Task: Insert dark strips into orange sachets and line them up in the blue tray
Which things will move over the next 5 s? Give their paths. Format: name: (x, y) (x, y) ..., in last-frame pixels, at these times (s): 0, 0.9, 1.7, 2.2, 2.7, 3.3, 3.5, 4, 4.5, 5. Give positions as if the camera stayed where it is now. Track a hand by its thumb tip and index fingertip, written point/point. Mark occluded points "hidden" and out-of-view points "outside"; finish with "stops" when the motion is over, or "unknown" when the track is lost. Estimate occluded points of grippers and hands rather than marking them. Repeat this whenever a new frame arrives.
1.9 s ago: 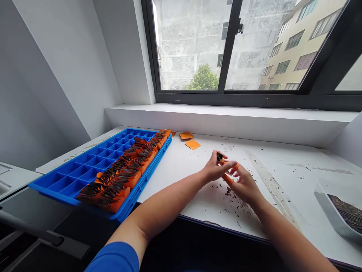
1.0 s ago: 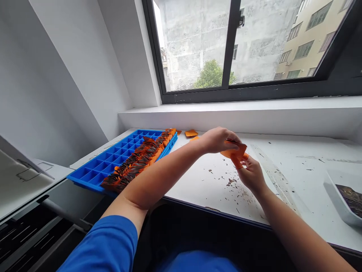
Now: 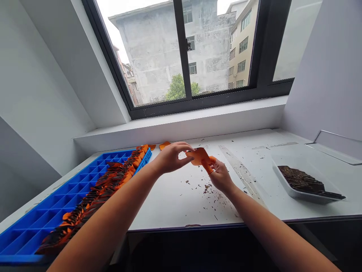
orange sachet: (199, 156) (194, 162) (191, 167) (118, 151) (116, 165) (113, 166) (113, 166) (116, 163) (119, 165) (117, 166)
left hand: (193, 157)/(194, 156) (194, 166)/(195, 159) (188, 168)/(186, 168) (118, 153)/(117, 151) (119, 164)/(116, 162) (113, 168)/(116, 164) (113, 169)/(115, 164) (116, 157)/(117, 159) (119, 164)/(119, 164) (121, 164)/(119, 167)
right hand: (202, 160)/(201, 162) (197, 166)/(194, 167) (197, 169)/(195, 166) (195, 172)/(193, 167) (193, 175)/(192, 171) (195, 171)/(192, 171) (194, 172)/(192, 172) (194, 173)/(191, 175) stops

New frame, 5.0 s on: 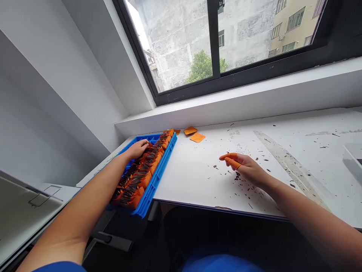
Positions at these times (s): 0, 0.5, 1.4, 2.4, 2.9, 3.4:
orange sachet: (148, 147) (147, 149) (146, 147) (143, 140) hidden hidden
left hand: (152, 145)/(149, 147) (154, 145)/(152, 150) (147, 145)/(148, 148) (146, 144)/(146, 139) unknown

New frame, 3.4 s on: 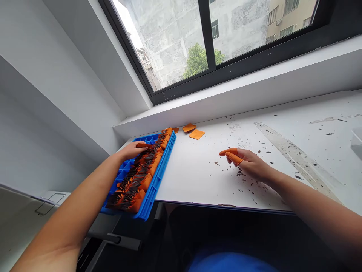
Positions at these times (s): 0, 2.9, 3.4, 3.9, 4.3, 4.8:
orange sachet: (197, 134) (197, 134) (197, 134) (201, 130) (222, 149) (238, 142)
right hand: (226, 153)/(220, 157) (226, 158)/(221, 155) (226, 160)/(221, 157) (226, 159)/(221, 150) (228, 150)/(226, 144) (228, 148)/(247, 151)

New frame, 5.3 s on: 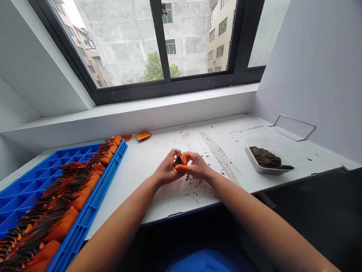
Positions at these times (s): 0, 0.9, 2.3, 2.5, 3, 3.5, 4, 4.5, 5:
orange sachet: (181, 161) (183, 163) (182, 166) (182, 168) (182, 164) (179, 161) (176, 159) stops
left hand: (186, 171)/(181, 159) (186, 171)/(181, 159) (190, 175)/(181, 166) (190, 177)/(180, 168) (190, 173)/(186, 163) (186, 168)/(183, 159) (183, 166)/(183, 155) (182, 164)/(179, 145) (183, 165)/(180, 147)
right hand: (175, 168)/(187, 166) (185, 170)/(180, 164) (186, 165)/(191, 165) (188, 167)/(190, 165) (186, 163)/(190, 162) (183, 154)/(184, 149) (229, 124)/(230, 118) (260, 159)/(258, 156) (260, 158)/(259, 158)

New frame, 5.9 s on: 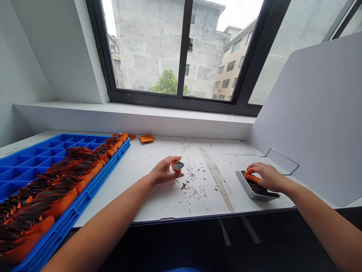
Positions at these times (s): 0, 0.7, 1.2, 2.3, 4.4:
orange sachet: (177, 165) (177, 163) (171, 156) (171, 160) (73, 148)
dark strip: hidden (210, 155) (181, 153) (175, 160) hidden
left hand: (182, 174)/(181, 158) (183, 171)/(181, 156) (179, 161)/(173, 149) (181, 166)/(172, 157) (78, 150)/(83, 146)
right hand: (247, 175)/(247, 179) (218, 151)/(215, 151) (189, 152)/(186, 152) (176, 166)/(174, 161) (173, 169)/(171, 164)

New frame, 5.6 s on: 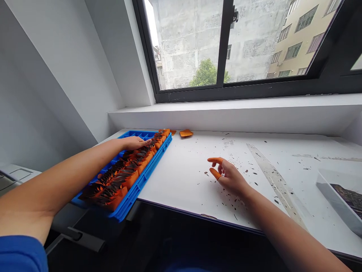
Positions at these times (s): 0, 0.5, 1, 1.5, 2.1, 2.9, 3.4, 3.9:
orange sachet: (145, 144) (143, 148) (145, 143) (137, 143) (139, 140) (141, 141) (137, 140) hidden
left hand: (153, 142)/(142, 151) (152, 145)/(147, 149) (152, 143)/(139, 144) (141, 141)/(141, 144) (140, 142)/(144, 141) (149, 140)/(146, 142) (138, 136)/(135, 139) unknown

